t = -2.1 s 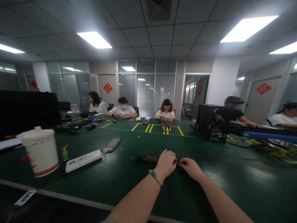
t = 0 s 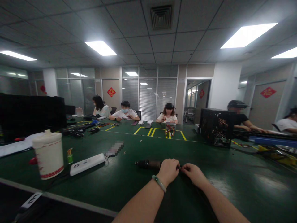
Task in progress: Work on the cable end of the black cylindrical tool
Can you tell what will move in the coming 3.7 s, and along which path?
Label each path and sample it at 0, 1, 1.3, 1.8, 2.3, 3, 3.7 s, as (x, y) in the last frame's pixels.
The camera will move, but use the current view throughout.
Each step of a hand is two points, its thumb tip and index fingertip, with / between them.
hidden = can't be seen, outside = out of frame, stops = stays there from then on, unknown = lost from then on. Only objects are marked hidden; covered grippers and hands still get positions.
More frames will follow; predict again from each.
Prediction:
left hand: (179, 169)/(179, 168) (180, 170)/(180, 169) (180, 169)/(179, 169) (180, 171)/(179, 169) (180, 170)/(180, 167) (179, 170)/(179, 170) (179, 170)/(181, 161)

